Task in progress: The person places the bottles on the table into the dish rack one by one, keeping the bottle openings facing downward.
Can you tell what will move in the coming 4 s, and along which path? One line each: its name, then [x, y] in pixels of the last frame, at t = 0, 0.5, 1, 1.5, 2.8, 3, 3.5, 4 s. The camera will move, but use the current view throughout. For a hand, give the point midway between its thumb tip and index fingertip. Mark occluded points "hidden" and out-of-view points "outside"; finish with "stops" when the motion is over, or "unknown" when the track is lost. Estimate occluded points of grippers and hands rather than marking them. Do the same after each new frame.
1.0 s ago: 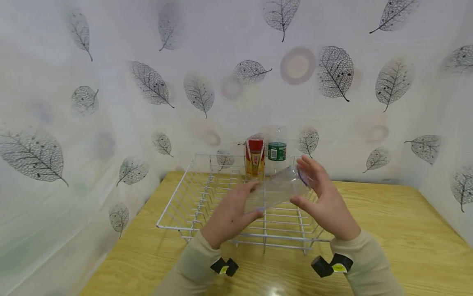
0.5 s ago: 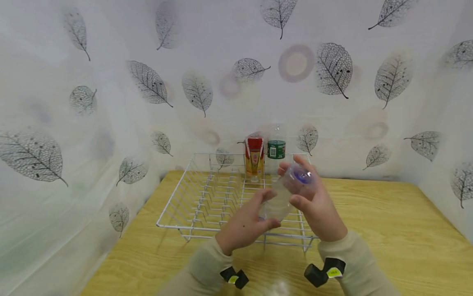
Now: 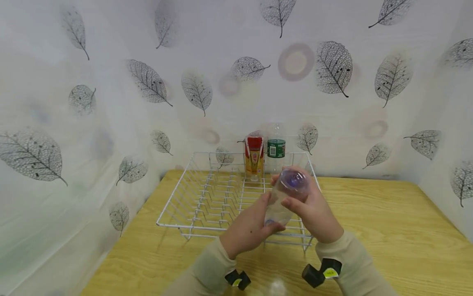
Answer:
clear plastic bottle with purple label: [285, 198] [291, 195] [297, 192] [298, 192] [304, 162] [300, 156] [297, 154] [293, 152]
left hand: [282, 209] [267, 201] [224, 191] [180, 186] [175, 190] stops
right hand: [280, 184] [292, 175] [300, 171] [302, 169] [309, 135] [305, 131] [300, 131] [296, 133]

